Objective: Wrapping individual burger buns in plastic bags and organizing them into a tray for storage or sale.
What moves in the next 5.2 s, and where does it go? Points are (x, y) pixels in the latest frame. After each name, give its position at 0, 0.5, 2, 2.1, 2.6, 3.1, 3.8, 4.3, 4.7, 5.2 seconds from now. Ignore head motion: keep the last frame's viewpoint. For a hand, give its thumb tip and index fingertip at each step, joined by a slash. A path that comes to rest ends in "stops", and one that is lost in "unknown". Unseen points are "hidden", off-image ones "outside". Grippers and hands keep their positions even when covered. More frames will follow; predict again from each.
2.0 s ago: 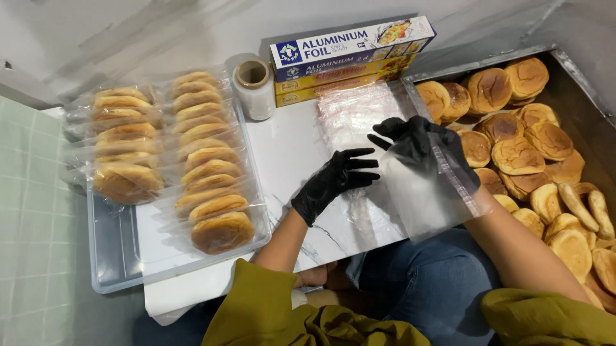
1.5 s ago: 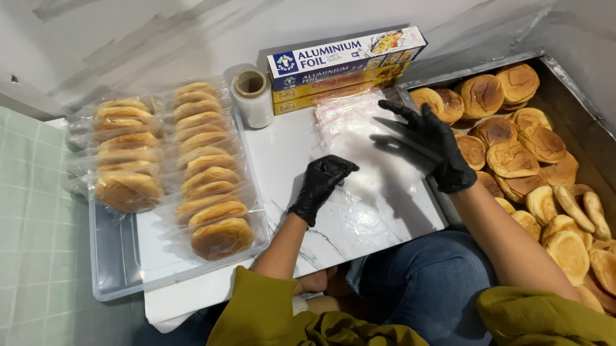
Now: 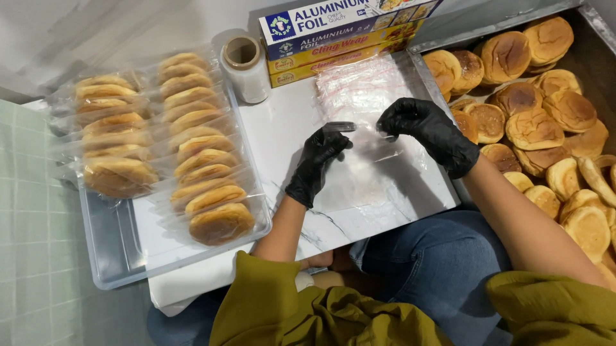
clear plastic bag: (364, 161) (360, 163) (359, 162) (359, 163) (366, 150) (377, 148) (364, 165) (362, 171) stops
left hand: (350, 134)/(347, 131) (342, 131)/(334, 146) (336, 138)/(340, 123) (347, 137)/(350, 120) (343, 129)/(345, 118) (339, 133)/(348, 122) (343, 137)/(345, 136) (340, 132)/(334, 141) (344, 138)/(337, 137) (346, 145)/(338, 146)
right hand: (382, 124)/(381, 116) (384, 120)/(383, 115) (389, 120)/(392, 117) (386, 122)/(389, 120) (387, 112)/(389, 106) (406, 99)/(408, 90) (379, 130)/(378, 128) (391, 113)/(385, 125) (391, 110)/(383, 126) (416, 105)/(416, 101)

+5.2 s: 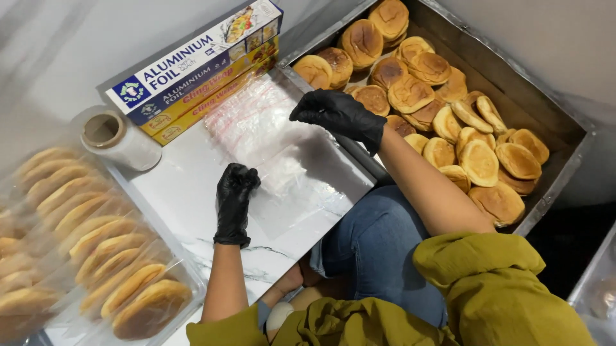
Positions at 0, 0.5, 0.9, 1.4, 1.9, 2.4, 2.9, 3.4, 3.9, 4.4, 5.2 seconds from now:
clear plastic bag: (284, 187) (291, 197) (292, 197) (292, 200) (293, 201) (293, 200) (295, 200) (292, 191) (279, 183) (283, 173) (282, 182)
golden burger bun: (472, 116) (469, 109) (468, 103) (466, 98) (454, 106) (463, 98) (455, 96) (438, 84) (234, 107) (242, 120) (247, 161)
left hand: (255, 172)/(249, 175) (261, 173)/(253, 178) (260, 179)/(253, 181) (262, 177)/(254, 182) (265, 174)/(259, 181) (265, 175)/(258, 180) (267, 175)/(260, 180) (261, 173)/(252, 180) (254, 175)/(241, 180) (252, 168)/(250, 166) (274, 161)/(252, 150)
right hand: (289, 118)/(291, 113) (452, 112)/(463, 87) (459, 111)/(474, 96) (469, 108)/(484, 77) (452, 115)/(469, 83) (470, 92)/(483, 75) (457, 93)/(466, 78) (445, 79)/(439, 71) (250, 100)/(241, 64) (252, 112)/(250, 65) (229, 155)/(220, 133)

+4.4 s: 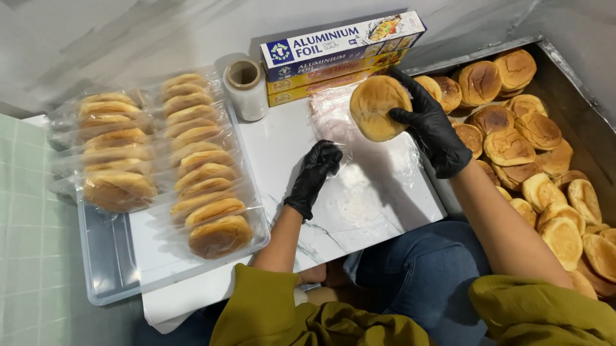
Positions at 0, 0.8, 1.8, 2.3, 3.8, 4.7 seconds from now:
clear plastic bag: (366, 171) (361, 178) (361, 180) (358, 180) (354, 179) (372, 175)
golden burger bun: (379, 108) (354, 146) (354, 149) (344, 143) (346, 146) (383, 109)
left hand: (341, 155)/(338, 152) (363, 157)/(344, 140) (353, 149)/(345, 144) (334, 144)/(332, 142) (328, 141)/(331, 137) (353, 164)/(351, 151)
right hand: (382, 105)/(395, 64) (346, 134)/(343, 113) (347, 129)/(340, 116) (350, 154)/(349, 108) (353, 150)/(336, 116) (389, 104)/(395, 98)

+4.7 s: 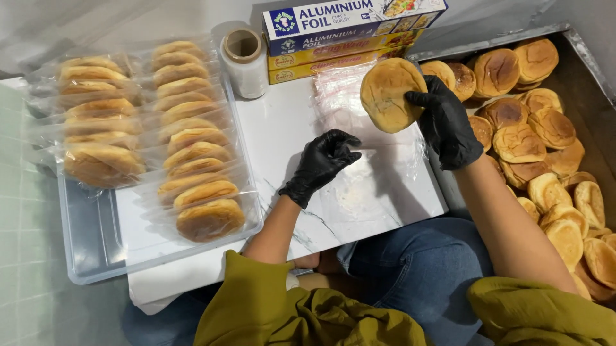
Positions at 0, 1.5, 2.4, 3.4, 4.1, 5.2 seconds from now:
clear plastic bag: (375, 165) (369, 165) (353, 172) (354, 126) (357, 133) (354, 146)
golden burger bun: (394, 94) (374, 154) (350, 169) (358, 121) (359, 124) (353, 146)
left hand: (356, 152)/(355, 138) (336, 134)/(339, 149) (333, 135)/(333, 141) (352, 133)/(346, 114) (346, 135)/(338, 115) (350, 138)/(346, 124)
right hand: (401, 90)/(408, 83) (368, 155)/(376, 145) (357, 184)/(358, 155) (366, 122)/(387, 70) (388, 110)/(386, 92) (374, 118)/(378, 109)

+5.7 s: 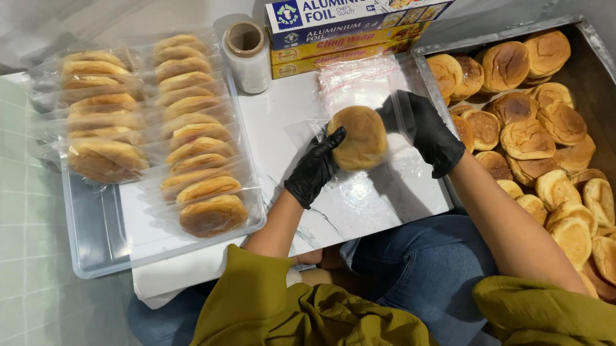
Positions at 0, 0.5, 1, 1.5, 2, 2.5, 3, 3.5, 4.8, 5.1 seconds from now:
clear plastic bag: (356, 136) (358, 134) (362, 138) (368, 127) (362, 126) (358, 124) (355, 124) (354, 116) (346, 94) (349, 93)
golden burger bun: (357, 137) (353, 135) (356, 139) (360, 124) (353, 122) (347, 119) (346, 121) (340, 116) stops
left hand: (349, 126)/(349, 119) (347, 130)/(346, 120) (353, 134)/(349, 118) (371, 164)/(361, 127) (367, 153)/(358, 130) (361, 145)/(353, 119) (340, 129)/(334, 111) (342, 129)/(333, 108) (322, 112)/(319, 105) (326, 117)/(322, 105)
right hand: (393, 91)/(385, 104) (388, 99)/(384, 107) (363, 130)/(369, 113) (388, 112)/(387, 101) (387, 106)/(383, 94) (385, 108)/(383, 102) (392, 104)/(381, 104) (407, 91)/(400, 81) (375, 90)/(376, 93) (372, 100)/(373, 90)

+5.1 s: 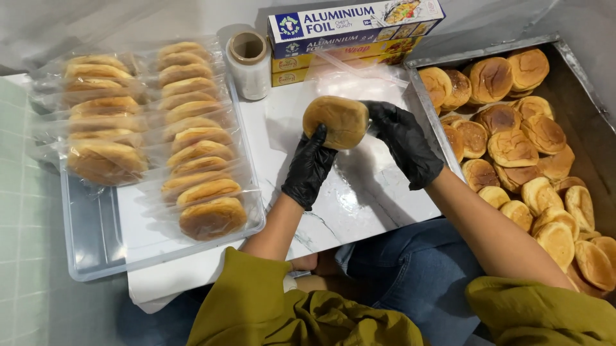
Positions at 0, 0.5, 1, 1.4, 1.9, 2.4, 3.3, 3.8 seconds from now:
clear plastic bag: (346, 102) (363, 102) (356, 128) (352, 126) (347, 136) (348, 136) (351, 122) (356, 126)
golden burger bun: (336, 122) (358, 122) (356, 137) (351, 135) (345, 143) (346, 143) (353, 126) (355, 128)
left hand: (324, 125)/(320, 114) (325, 119)/(327, 100) (341, 120)/(343, 110) (333, 114)/(338, 111) (325, 114)/(334, 109) (324, 114)/(332, 109) (319, 119)/(316, 115) (318, 120)/(321, 124)
right hand: (369, 109)/(370, 100) (380, 94)/(375, 89) (378, 99)/(372, 95) (384, 102)/(381, 97) (364, 140)/(371, 130) (371, 136)/(376, 125) (391, 100)/(386, 102) (387, 99)/(389, 106)

